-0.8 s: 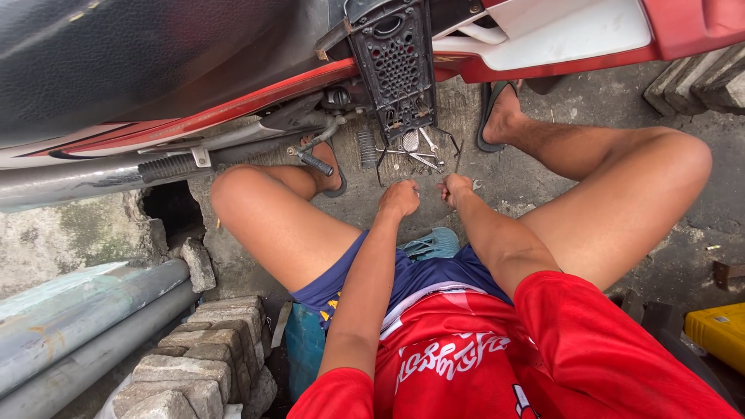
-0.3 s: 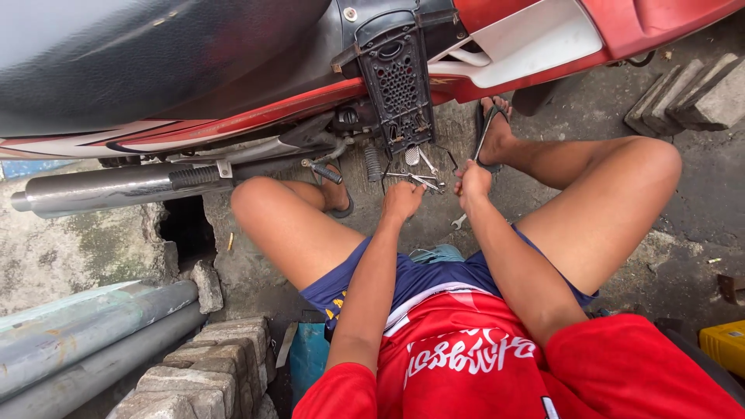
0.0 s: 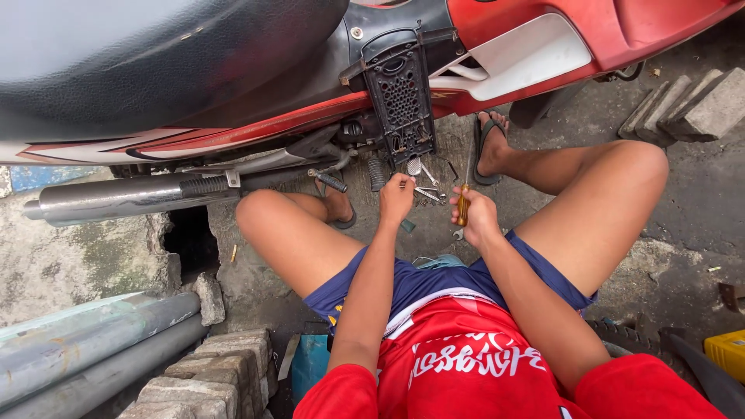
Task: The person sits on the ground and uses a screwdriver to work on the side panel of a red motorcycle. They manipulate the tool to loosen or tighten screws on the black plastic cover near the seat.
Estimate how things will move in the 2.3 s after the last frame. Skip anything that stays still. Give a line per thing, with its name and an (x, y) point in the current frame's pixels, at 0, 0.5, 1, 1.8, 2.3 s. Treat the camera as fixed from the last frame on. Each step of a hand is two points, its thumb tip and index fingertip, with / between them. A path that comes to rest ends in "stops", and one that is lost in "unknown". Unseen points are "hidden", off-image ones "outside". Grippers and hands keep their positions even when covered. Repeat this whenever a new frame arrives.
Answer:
yellow-handled screwdriver: (466, 182) (447, 178) (441, 173) stops
left hand: (411, 182)/(412, 185) (422, 153)/(441, 159) (434, 160)/(438, 150) stops

